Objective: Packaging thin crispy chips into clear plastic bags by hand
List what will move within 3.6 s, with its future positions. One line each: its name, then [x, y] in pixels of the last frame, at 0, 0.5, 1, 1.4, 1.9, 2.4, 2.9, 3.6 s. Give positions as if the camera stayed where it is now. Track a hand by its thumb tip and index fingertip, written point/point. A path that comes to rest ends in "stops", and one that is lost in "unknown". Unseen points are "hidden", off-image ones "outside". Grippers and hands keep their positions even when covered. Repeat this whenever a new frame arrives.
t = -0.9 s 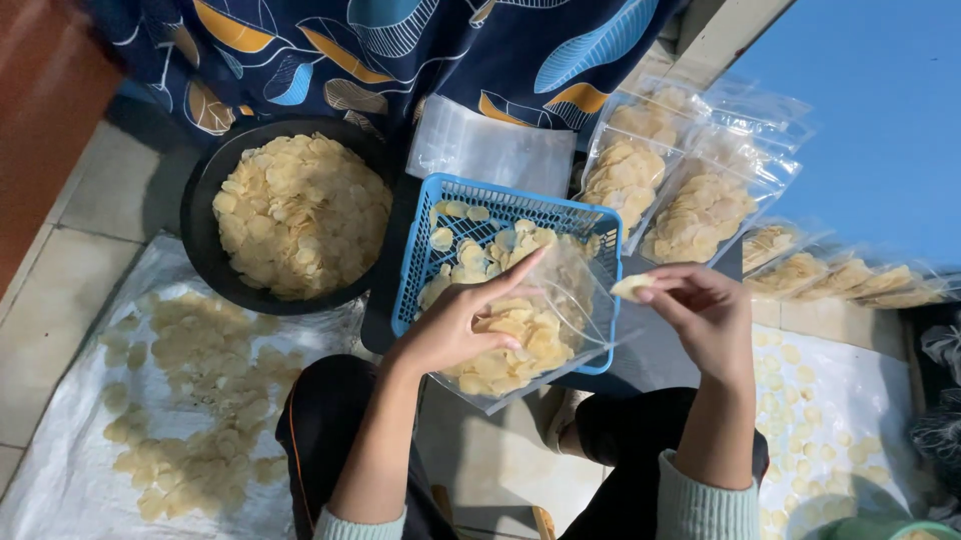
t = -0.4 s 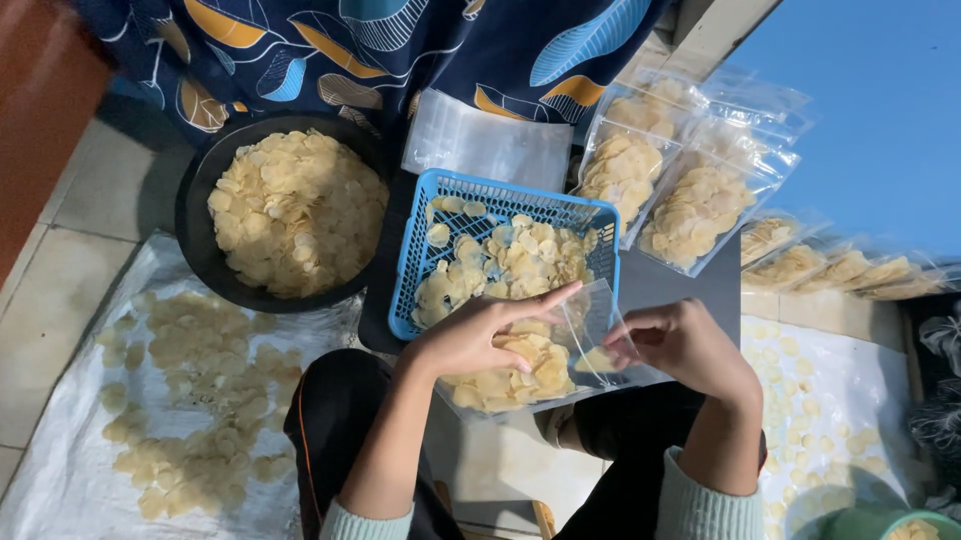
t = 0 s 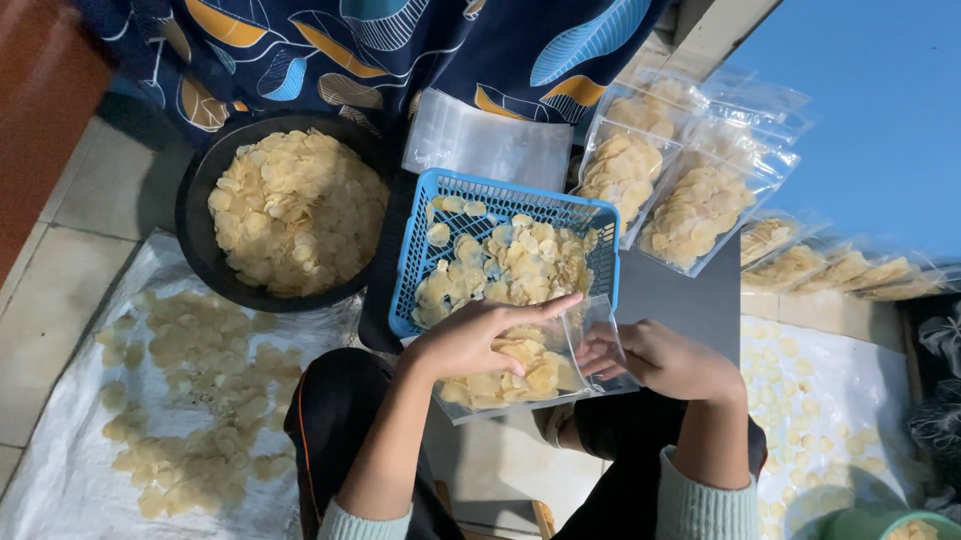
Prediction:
clear zip bag partly filled with chips: [527, 361] [521, 357] [515, 361] [520, 361] [519, 347] [499, 269] [495, 265] [518, 319]
left hand: [522, 369]/[579, 292] [509, 363]/[563, 280] [501, 371]/[566, 298] [510, 367]/[569, 295] [517, 358]/[559, 269] [483, 280]/[461, 179] [483, 283]/[468, 175] [505, 331]/[533, 231]
right hand: [607, 344]/[582, 351] [611, 336]/[578, 345] [596, 371]/[560, 391] [587, 365]/[569, 386] [615, 320]/[593, 322] [560, 317]/[554, 305] [536, 314]/[537, 311] [646, 276]/[656, 266]

